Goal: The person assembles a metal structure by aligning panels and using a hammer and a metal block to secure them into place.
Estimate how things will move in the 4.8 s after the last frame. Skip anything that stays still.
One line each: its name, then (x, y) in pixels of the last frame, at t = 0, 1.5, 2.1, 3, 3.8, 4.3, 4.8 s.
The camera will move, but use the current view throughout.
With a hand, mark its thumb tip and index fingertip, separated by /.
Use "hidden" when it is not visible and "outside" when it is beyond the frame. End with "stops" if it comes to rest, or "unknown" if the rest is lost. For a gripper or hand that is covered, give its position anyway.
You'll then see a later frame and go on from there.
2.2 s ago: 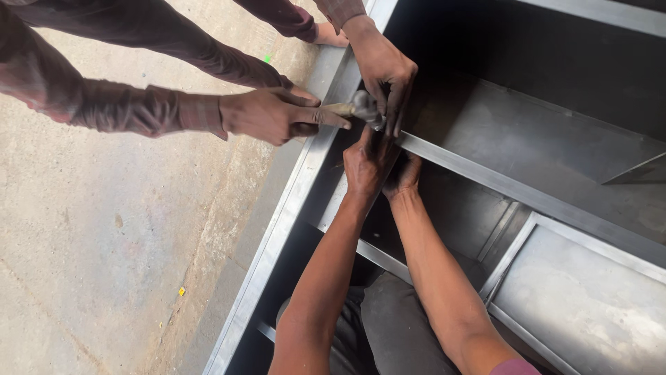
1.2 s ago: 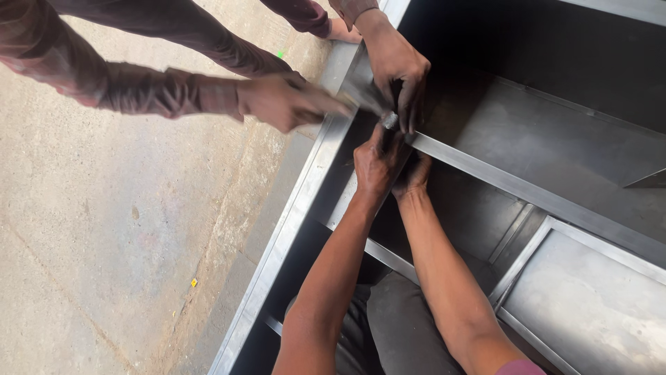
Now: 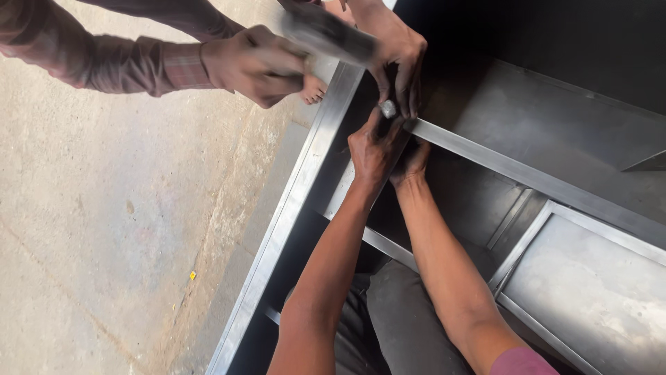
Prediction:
short steel punch: (387, 112) (358, 113) (360, 117) (361, 110) (353, 170) hidden hidden
left hand: (403, 124)/(385, 106) (374, 116)/(362, 107) (375, 117)/(359, 104) (377, 110)/(359, 99) (351, 184)/(344, 175) (366, 147)/(359, 140) (398, 115)/(390, 100)

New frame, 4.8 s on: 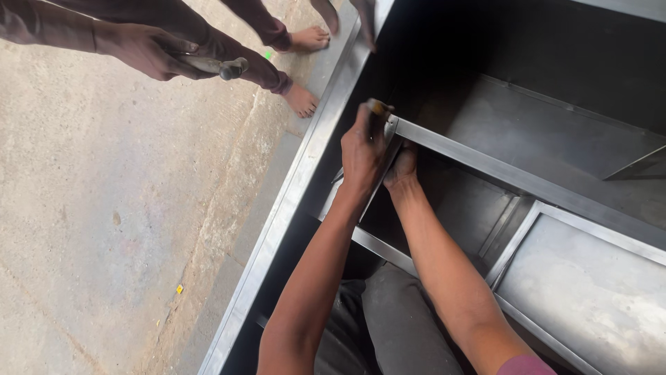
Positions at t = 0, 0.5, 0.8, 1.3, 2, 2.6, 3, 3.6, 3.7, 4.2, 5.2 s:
left hand: (384, 114)/(377, 100) (388, 129)/(383, 113) (389, 125)/(378, 105) (386, 128)/(382, 109) (393, 127)/(385, 113) (397, 125)/(385, 109) (391, 89)/(387, 90) (370, 98)/(375, 95) (374, 108)/(373, 102) (373, 131)/(366, 116) (409, 213)/(412, 208)
right hand: (402, 125)/(387, 121) (402, 126)/(390, 122) (404, 121)/(384, 115) (403, 121)/(382, 111) (409, 116)/(386, 110) (413, 122)/(390, 116) (408, 124)/(389, 121) (418, 124)/(394, 117) (417, 127)/(392, 120) (409, 133)/(389, 124) (421, 154)/(396, 149)

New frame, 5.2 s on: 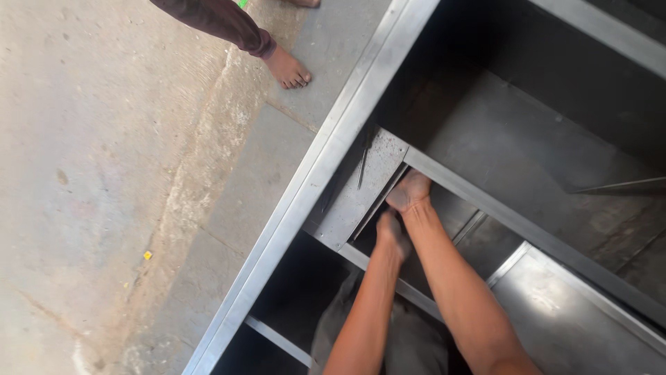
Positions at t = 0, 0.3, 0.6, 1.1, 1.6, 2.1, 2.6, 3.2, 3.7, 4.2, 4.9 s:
ball-peen hammer with wooden handle: hidden hidden hidden hidden (520, 216) (439, 196) (420, 193) (409, 192) (402, 188) (399, 192) (544, 181)
left hand: (398, 206)/(399, 198) (396, 191)/(401, 184) (394, 175)/(401, 168) (389, 167)/(397, 159) (411, 188)/(410, 172) (407, 192)/(406, 175) (378, 204)/(371, 189) (379, 207)/(377, 188) (378, 210)/(377, 190) (377, 210)/(379, 192) (383, 209)/(378, 193)
right hand: (419, 147)/(392, 139) (416, 148)/(389, 139) (422, 222)/(412, 210) (306, 133)/(318, 105) (517, 245)/(537, 238) (471, 229)/(491, 194) (456, 215)/(455, 183) (446, 213)/(447, 178) (449, 211)/(445, 177) (449, 221)/(439, 189) (524, 209)/(544, 197)

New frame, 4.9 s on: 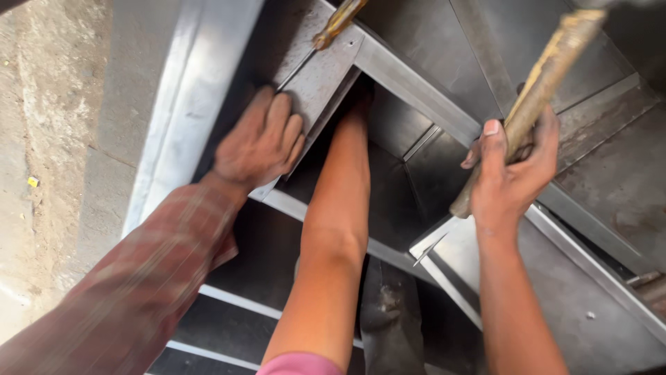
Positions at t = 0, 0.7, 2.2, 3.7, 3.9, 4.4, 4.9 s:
ball-peen hammer with wooden handle: (536, 94) (514, 52) (466, 74) (445, 171) (437, 188) (434, 207) (434, 207)
yellow-handled screwdriver: (325, 37) (325, 37) (298, 37) (316, 33) (316, 33) (302, 59) hidden
left hand: (298, 130)/(288, 107) (417, 115)/(405, 110) (303, 50)/(292, 22) (270, 126)/(277, 102) (276, 136)/(287, 113) (232, 117)/(254, 110) (272, 140)/(280, 128)
right hand: (486, 119)/(515, 95) (503, 61)/(530, 28) (444, 164)/(498, 105) (411, 217)/(446, 184) (402, 182)/(457, 148) (327, 81)/(336, 59) (348, 119)/(360, 88)

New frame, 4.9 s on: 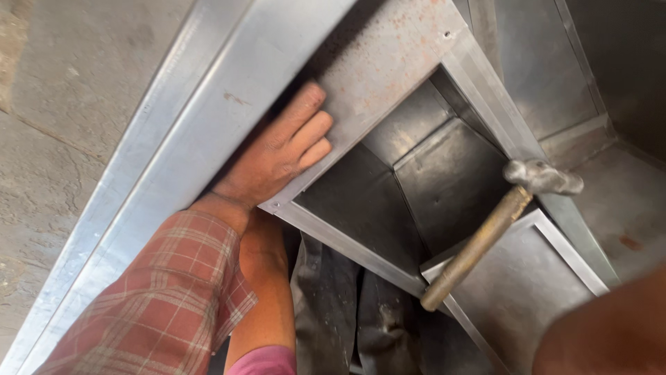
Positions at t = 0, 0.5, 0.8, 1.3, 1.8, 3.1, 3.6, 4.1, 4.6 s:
small dark metal block: hidden (553, 302) (561, 336) (427, 319) hidden hidden hidden hidden hidden
left hand: (317, 143)/(328, 125) (311, 164)/(311, 163) (307, 166)/(305, 162) (301, 155)/(301, 152) (302, 163)/(304, 155) (486, 73)/(499, 51) (474, 79)/(506, 57) (454, 78)/(482, 52) (467, 128)/(497, 98)
right hand: (518, 167)/(566, 126) (526, 295)/(553, 270) (518, 309)/(551, 292) (408, 326)/(404, 306) (410, 102)/(402, 87) (387, 121)/(386, 107) (425, 89)/(426, 67) (445, 69)/(453, 43) (393, 115)/(391, 90)

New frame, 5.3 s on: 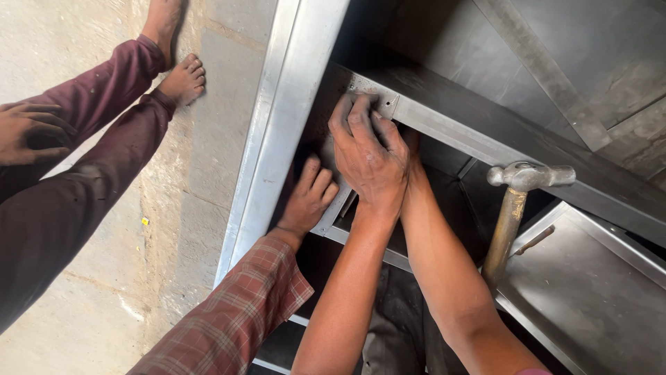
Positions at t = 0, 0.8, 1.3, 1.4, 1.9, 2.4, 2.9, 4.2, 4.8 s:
left hand: (374, 111)/(366, 95) (398, 101)/(381, 91) (394, 106)/(369, 100) (391, 105)/(366, 99) (381, 128)/(369, 115) (372, 139)/(366, 126) (375, 141)/(371, 129) (352, 167)/(352, 159) (328, 199)/(328, 194)
right hand: (397, 107)/(377, 101) (403, 89)/(392, 80) (390, 81)/(380, 75) unknown

